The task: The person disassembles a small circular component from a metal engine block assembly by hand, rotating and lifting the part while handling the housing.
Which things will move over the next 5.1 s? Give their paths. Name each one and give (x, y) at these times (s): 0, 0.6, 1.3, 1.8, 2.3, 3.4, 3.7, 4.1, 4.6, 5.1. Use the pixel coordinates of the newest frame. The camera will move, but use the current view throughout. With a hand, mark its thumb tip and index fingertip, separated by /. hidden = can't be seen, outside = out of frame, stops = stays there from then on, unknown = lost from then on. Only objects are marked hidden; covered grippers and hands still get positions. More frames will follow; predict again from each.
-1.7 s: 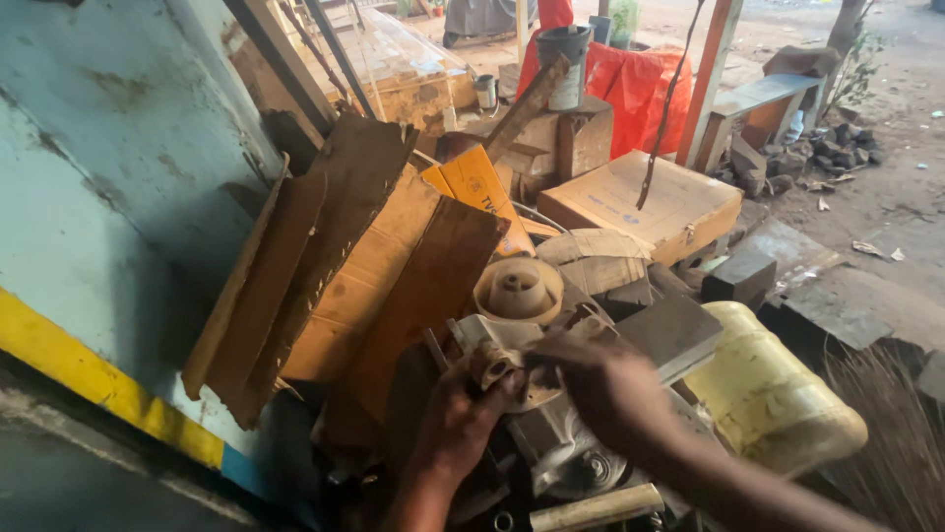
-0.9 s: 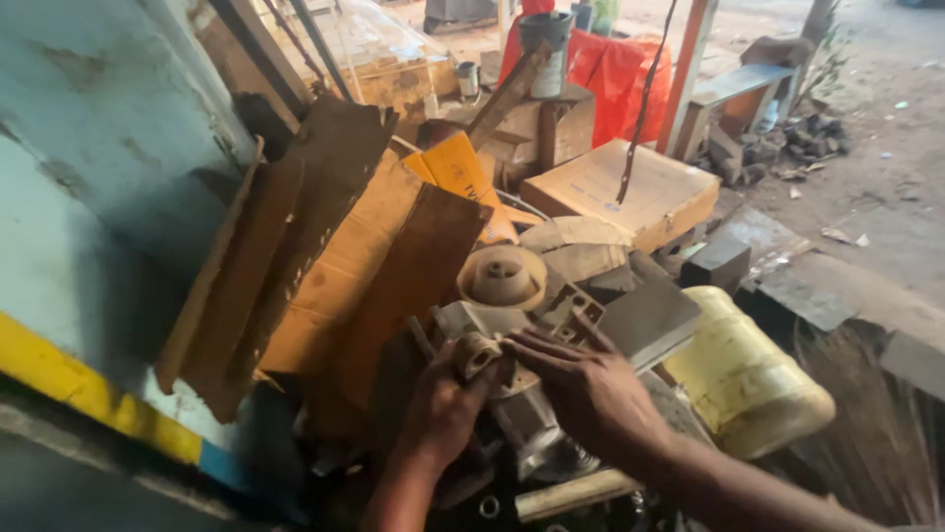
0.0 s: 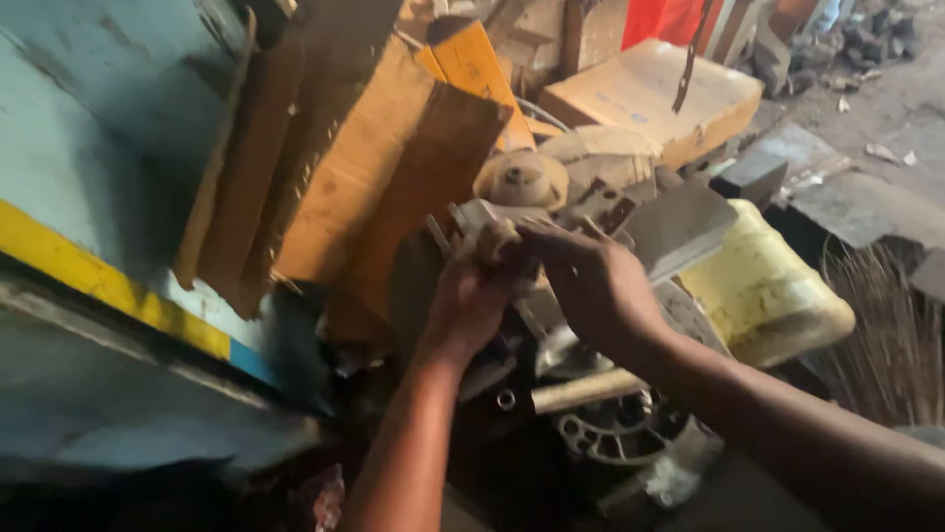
small round metal component with holes: (499, 242) (493, 249) (495, 230) (502, 239) (496, 234) (516, 221) (507, 210) (492, 223) (502, 220) (513, 208)
cast metal engine housing: (546, 300) (546, 308) (554, 282) (561, 293) (550, 296) (555, 298) (551, 292) (544, 297) (550, 295) (558, 292)
left hand: (520, 254)/(517, 249) (533, 248)/(510, 229) (524, 241)/(519, 239) (522, 243)/(518, 244) (525, 240)/(513, 233) (556, 237)/(509, 194) (558, 232)/(509, 190) (562, 233)/(510, 190) (561, 233)/(504, 183) (534, 213)/(461, 154)
right hand: (552, 256)/(522, 229) (567, 246)/(538, 224) (597, 227)/(547, 211) (586, 247)/(542, 205) (543, 239)/(514, 208) (552, 234)/(529, 196) (545, 228)/(523, 198) (535, 237)/(511, 188) (539, 235)/(518, 189) (553, 239)/(534, 192)

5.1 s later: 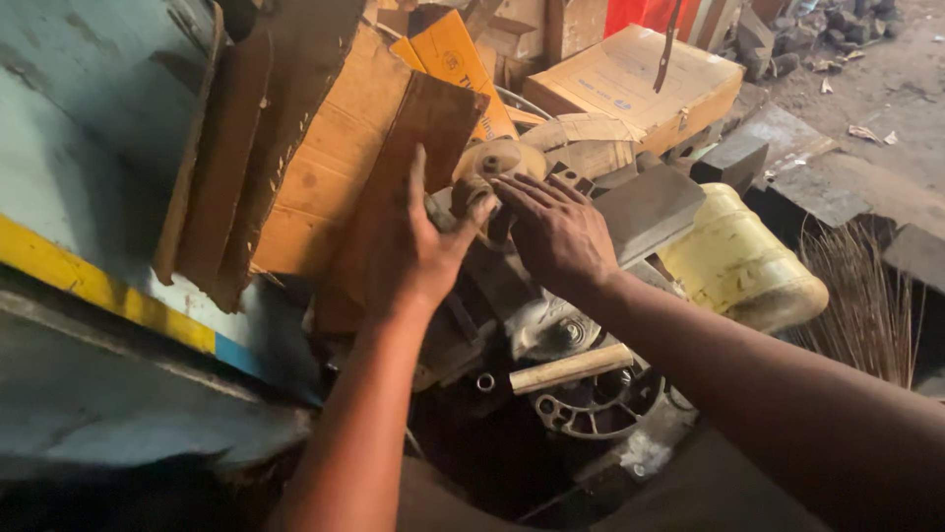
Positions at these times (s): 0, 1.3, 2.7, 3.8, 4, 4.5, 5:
small round metal component with holes: (475, 199) (463, 197) (449, 205) (448, 202) (452, 204) (451, 198) (447, 196)
cast metal engine housing: (524, 281) (514, 282) (497, 282) (494, 284) (502, 282) (498, 282) (491, 280)
left hand: (493, 202)/(420, 146) (478, 205)/(453, 187) (478, 215)/(475, 199) (469, 225)/(472, 204) (470, 215)/(471, 208) (472, 235)/(478, 202) (468, 220)/(474, 205)
right hand: (518, 229)/(498, 183) (510, 211)/(488, 190) (486, 219)/(460, 186) (487, 224)/(466, 187) (489, 218)/(464, 184) (474, 217)/(459, 182) (478, 213)/(459, 179)

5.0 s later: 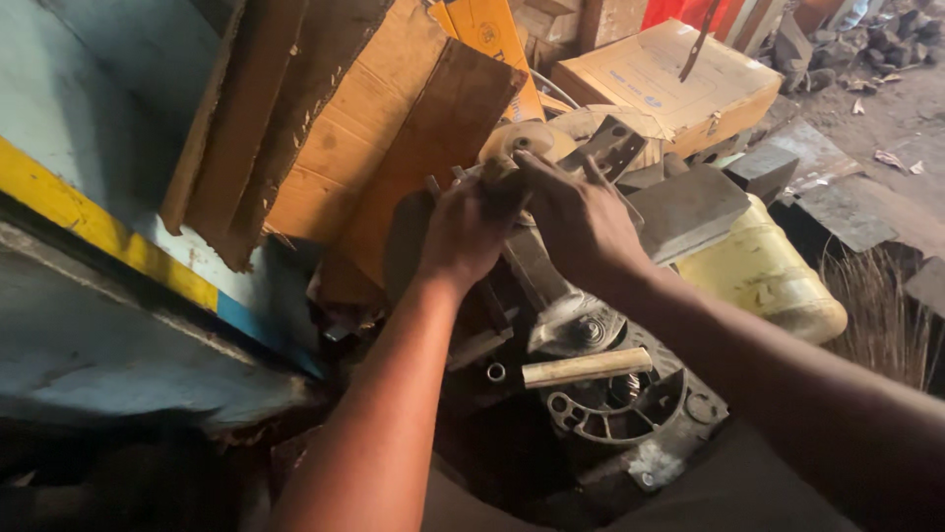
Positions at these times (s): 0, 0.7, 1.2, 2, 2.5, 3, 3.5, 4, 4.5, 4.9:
small round metal component with holes: (499, 173) (502, 181) (493, 186) (496, 189) (507, 197) (500, 197) (499, 199) (502, 193) (490, 188) (482, 187)
cast metal engine housing: (542, 265) (545, 268) (540, 274) (544, 272) (565, 273) (560, 274) (549, 278) (546, 274) stops
left hand: (519, 201)/(526, 185) (527, 200)/(514, 192) (515, 198)/(500, 196) (521, 200)/(507, 201) (527, 203)/(511, 192) (525, 196)/(514, 189) (521, 211)/(521, 200) (517, 221)/(520, 194) (521, 204)/(519, 185) (512, 202)/(520, 185)
right hand: (536, 193)/(519, 155) (548, 210)/(519, 161) (540, 223)/(518, 175) (557, 224)/(527, 174) (590, 218)/(555, 177) (571, 200)/(534, 191) (537, 209)/(510, 170) (536, 200)/(512, 160) (521, 194)/(505, 161) (517, 187)/(499, 165)

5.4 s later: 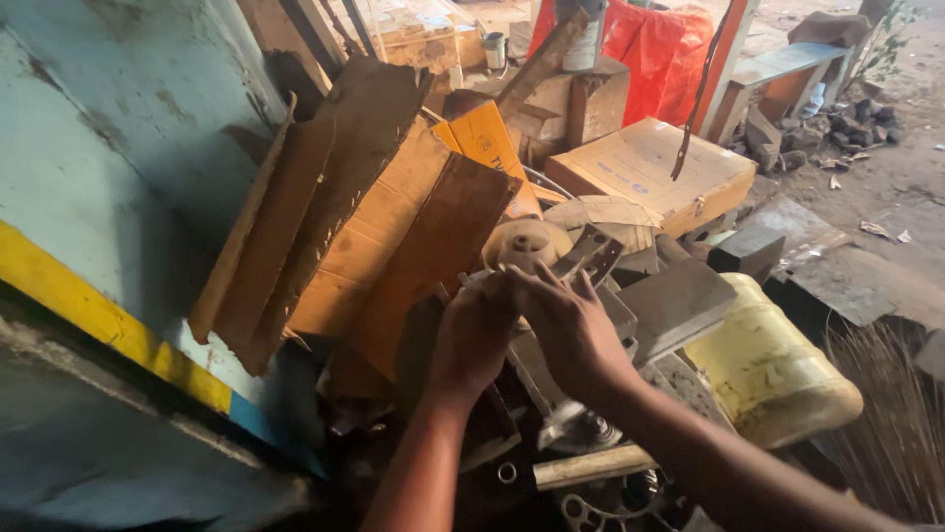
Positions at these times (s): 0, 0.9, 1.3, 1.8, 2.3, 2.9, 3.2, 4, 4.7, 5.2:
small round metal component with holes: (496, 287) (502, 278) (500, 277) (496, 285) (504, 293) (513, 297) (511, 287) (515, 286) (506, 294) (505, 285)
cast metal engine housing: (543, 365) (544, 359) (545, 360) (547, 368) (554, 367) (573, 364) (557, 365) (570, 366) (566, 366) (576, 362)
left hand: (516, 310)/(520, 289) (514, 305)/(520, 282) (515, 291)/(521, 279) (524, 297)/(523, 291) (527, 296)/(522, 299) (534, 298)/(526, 285) (536, 295)/(533, 288) (549, 313)/(478, 241) (525, 312)/(498, 276) (528, 301)/(493, 266)
right hand: (531, 302)/(513, 272) (535, 292)/(517, 265) (534, 301)/(518, 262) (529, 302)/(514, 270) (563, 316)/(538, 286) (580, 296)/(559, 270) (546, 311)/(528, 279) (567, 300)/(545, 274) (594, 321)/(566, 276) (600, 304)/(581, 277)

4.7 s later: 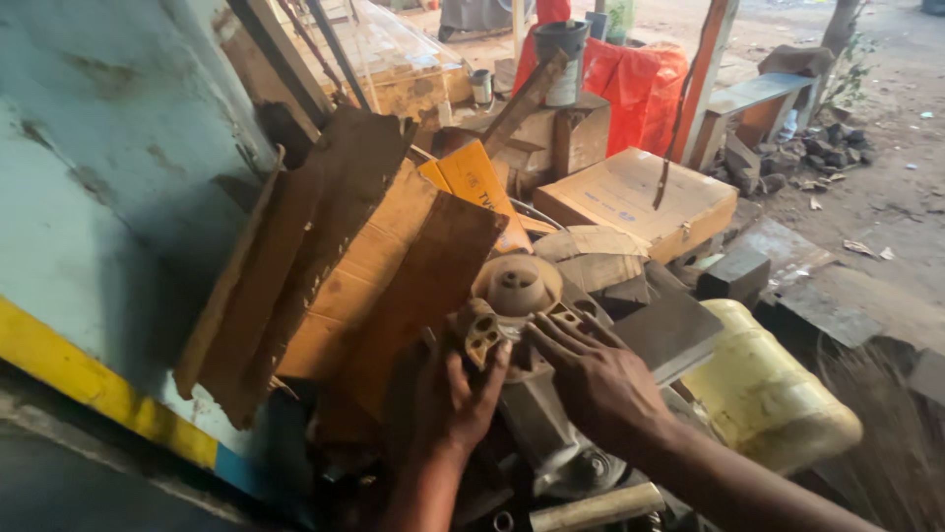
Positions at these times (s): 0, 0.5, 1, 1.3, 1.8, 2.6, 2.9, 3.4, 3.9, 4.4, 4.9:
cast metal engine housing: (543, 406) (555, 401) (559, 399) (553, 400) (544, 403) (557, 403) (560, 400) (563, 400) (551, 402) (563, 401) (552, 399)
left hand: (501, 353)/(472, 318) (502, 342)/(467, 309) (507, 345)/(468, 310) (495, 351)/(501, 332) (500, 348)/(497, 324) (503, 346)/(474, 321) (504, 344)/(488, 322) (513, 342)/(482, 315) (506, 342)/(482, 312) (502, 345)/(480, 317) (511, 348)/(496, 322)
right hand: (569, 359)/(539, 316) (574, 341)/(554, 315) (585, 335)/(556, 308) (579, 341)/(554, 305) (559, 338)/(531, 318) (573, 347)/(558, 314) (578, 344)/(559, 318) (577, 295)/(582, 293) (556, 338)/(525, 325) (556, 336)/(535, 302) (564, 337)/(549, 311)

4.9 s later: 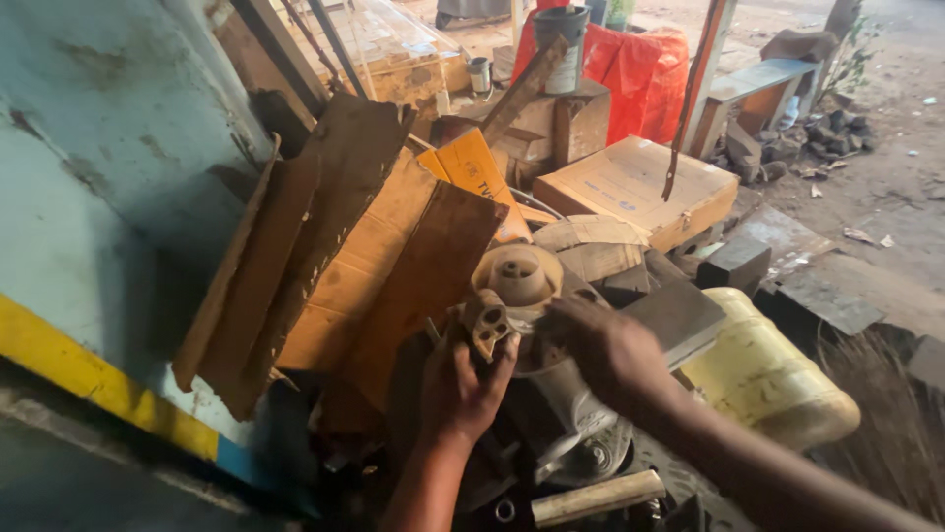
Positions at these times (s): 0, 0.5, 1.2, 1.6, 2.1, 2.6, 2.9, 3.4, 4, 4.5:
right hand: (568, 333)/(553, 306) (575, 346)/(548, 311) (568, 335)/(561, 320) (572, 341)/(547, 315) (578, 336)/(558, 322) (577, 336)/(554, 309) (580, 336)/(557, 313) (577, 344)/(551, 316) (586, 332)/(559, 305) (611, 303)/(595, 286)

